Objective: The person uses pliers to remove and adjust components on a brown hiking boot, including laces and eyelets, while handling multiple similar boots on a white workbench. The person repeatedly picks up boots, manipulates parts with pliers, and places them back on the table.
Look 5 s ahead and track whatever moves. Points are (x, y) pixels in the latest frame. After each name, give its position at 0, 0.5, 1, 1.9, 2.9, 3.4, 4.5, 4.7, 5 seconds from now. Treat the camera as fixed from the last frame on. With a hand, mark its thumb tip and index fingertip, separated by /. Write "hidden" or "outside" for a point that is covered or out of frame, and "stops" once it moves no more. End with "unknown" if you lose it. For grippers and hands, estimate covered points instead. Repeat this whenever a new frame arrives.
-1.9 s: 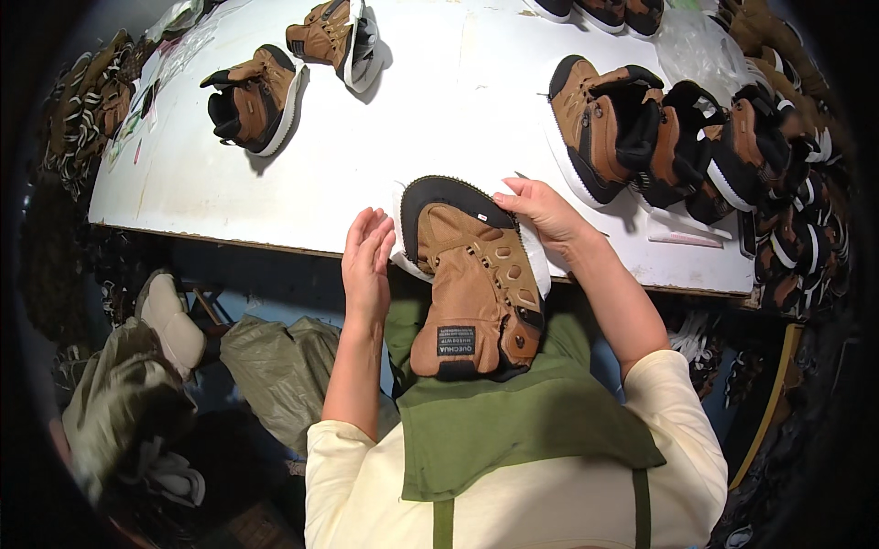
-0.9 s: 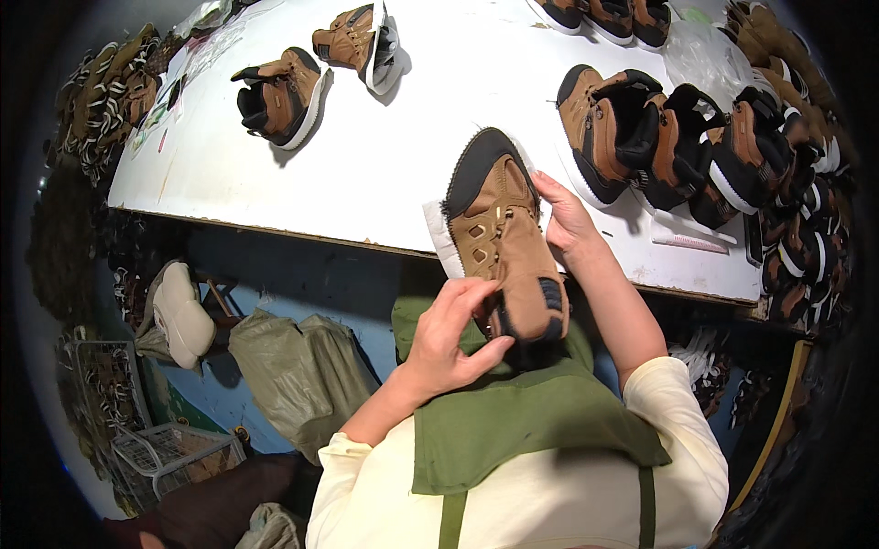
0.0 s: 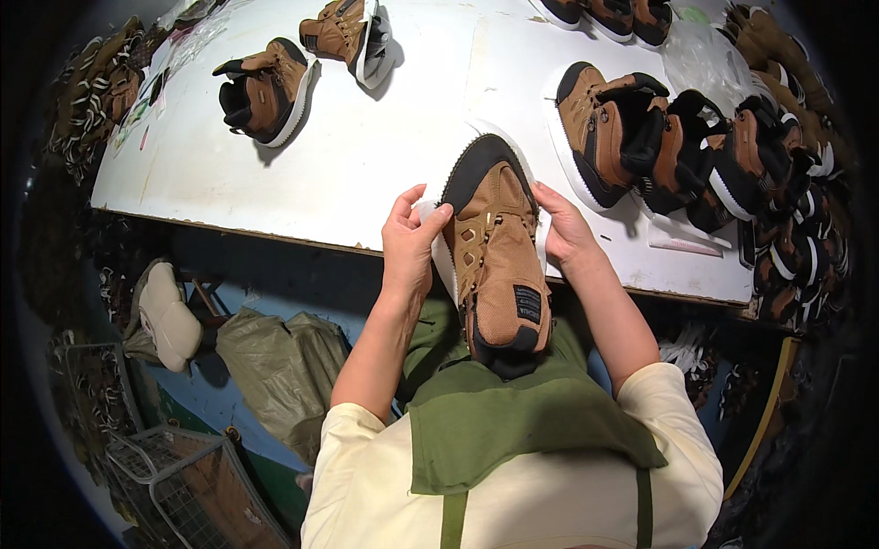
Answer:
brown hiking boot: (494, 250) (457, 260) (443, 196) hidden (443, 147) (448, 150) (466, 149) stops
left hand: (447, 205)/(430, 184) (401, 206)/(419, 200) unknown
right hand: (534, 183)/(521, 179) (515, 184)/(502, 180) (501, 190)/(471, 182) (473, 182)/(470, 167) (485, 226)/(476, 214) (524, 228)/(516, 221) (529, 220)/(524, 221) (525, 222)/(521, 225) (521, 227)/(519, 231)

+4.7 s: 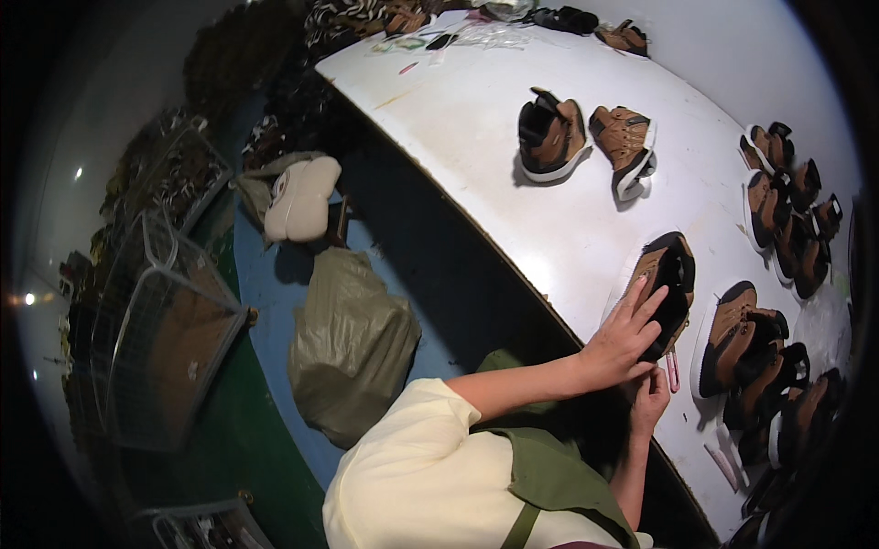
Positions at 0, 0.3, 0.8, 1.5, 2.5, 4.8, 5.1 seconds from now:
brown hiking boot: (659, 292) (662, 290) (663, 294) (663, 300) (630, 292) (622, 284) (633, 293)
left hand: (649, 364)/(647, 335) (646, 364)/(647, 334) (641, 362)/(647, 331) (634, 358)/(643, 326) (578, 356)/(561, 324) (577, 317)/(565, 282) (586, 312)/(581, 255)
right hand: (645, 370)/(640, 370) (641, 371)/(637, 373) (635, 371)/(634, 374) (632, 373)/(633, 371) (631, 371)/(628, 375) (650, 355)/(660, 350) (647, 367)/(655, 363)

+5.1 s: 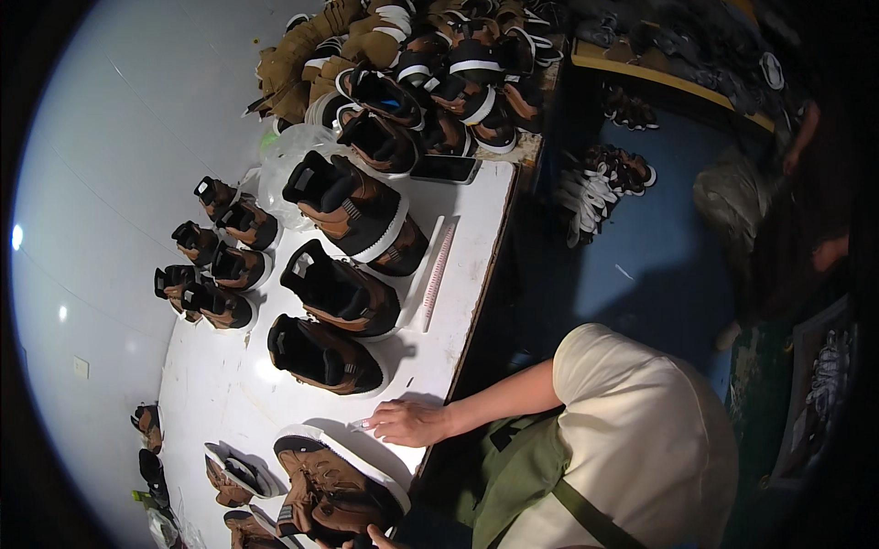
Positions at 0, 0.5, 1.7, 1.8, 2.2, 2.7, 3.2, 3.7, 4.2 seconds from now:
brown hiking boot: (336, 487) (333, 488) (324, 500) (327, 498) (338, 499) (339, 484) (306, 486) (351, 175) (415, 54)
left hand: (371, 526)/(333, 542) (366, 524)/(327, 541) (385, 522)/(371, 545) (389, 525)/(375, 548) (416, 526)/(395, 548) (433, 515)/(407, 541) (431, 530)/outside (412, 491)/(361, 507) (387, 456)/(363, 458)
right hand: (388, 441)/(381, 435) (429, 190)/(440, 145) (359, 449)/(351, 441) (353, 458)/(344, 455) (361, 464)/(347, 462) (375, 452)/(366, 457) (384, 470)/(380, 477) (431, 152)/(411, 145) (441, 50)/(444, 57)

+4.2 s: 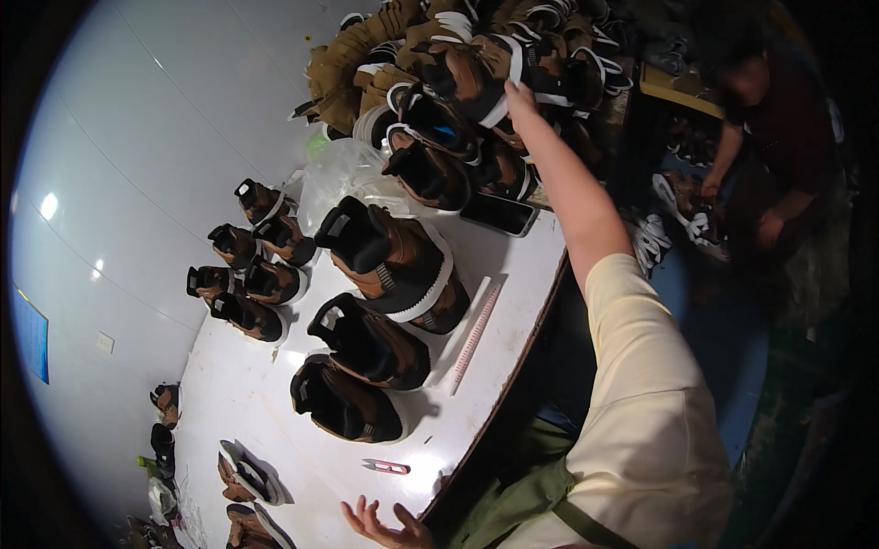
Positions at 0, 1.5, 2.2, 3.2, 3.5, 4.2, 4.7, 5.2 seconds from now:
brown hiking boot: (247, 474) (247, 474) (304, 510) (373, 474) (375, 486) (392, 520) (426, 519) (442, 529)
left hand: (392, 505)/(368, 506) (291, 513)/(274, 518) outside (324, 535)/(331, 518) (334, 544)/(333, 530) outside/(353, 538) (342, 518)/(329, 513) (351, 512)/(351, 512)
right hand: (502, 74)/(505, 81) (404, 499)/(386, 496) (342, 528)/(291, 499) (369, 495)/(354, 486) (360, 485)/(358, 492) (370, 509)/(371, 517) (381, 498)/(399, 504) (394, 505)/(412, 499)

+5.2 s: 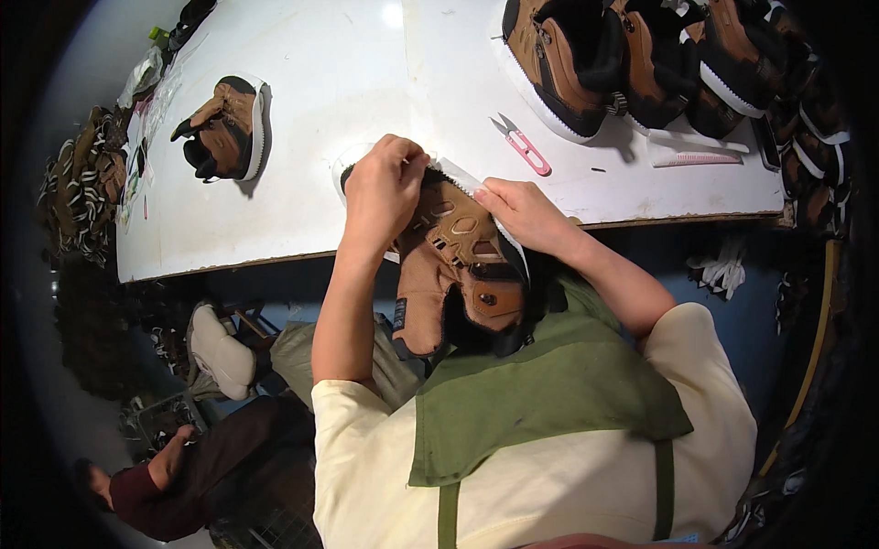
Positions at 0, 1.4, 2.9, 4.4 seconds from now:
pink thread snips: (522, 145) (457, 192) (445, 174) (434, 195)
right hand: (477, 194)/(494, 207) (456, 203)/(451, 178) (456, 192)/(454, 161) (448, 210)/(445, 178)

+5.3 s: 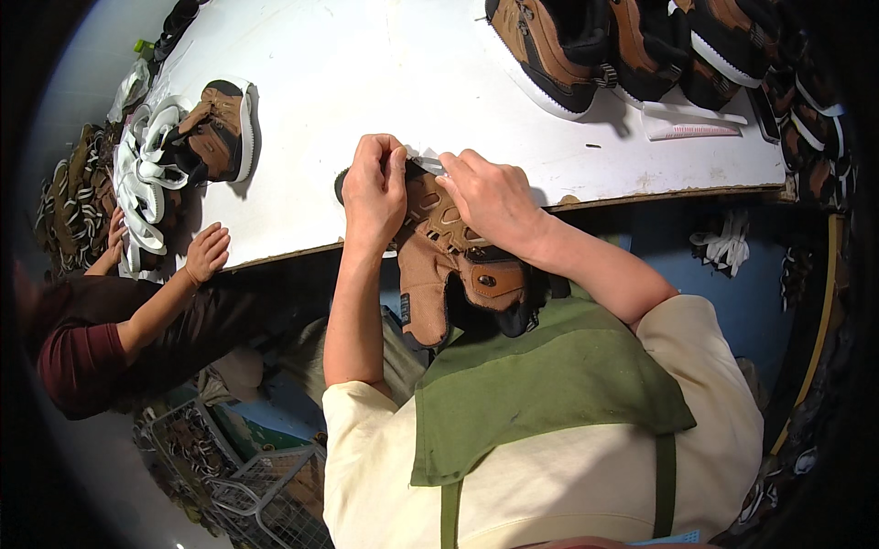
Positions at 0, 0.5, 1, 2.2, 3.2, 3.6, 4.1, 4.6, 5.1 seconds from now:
pink thread snips: (434, 167) (435, 167) (429, 167) (425, 162) (419, 161) (418, 158) (418, 157) (419, 157) (467, 117)
left hand: (400, 150)/(395, 151) (401, 149)/(396, 151) (398, 149)/(395, 150) (398, 147)/(396, 149) (399, 148)/(397, 150) (399, 147)/(397, 152) (399, 146)/(397, 148) (399, 143)/(398, 146) (303, 166)/(312, 160)
right hand: (443, 183)/(446, 158) (444, 182)/(445, 158) (438, 183)/(438, 155) (439, 181)/(436, 150) (433, 177)/(429, 149) (433, 172)/(438, 163) (441, 171)/(441, 161) (430, 170)/(438, 158) (436, 132)/(448, 118)

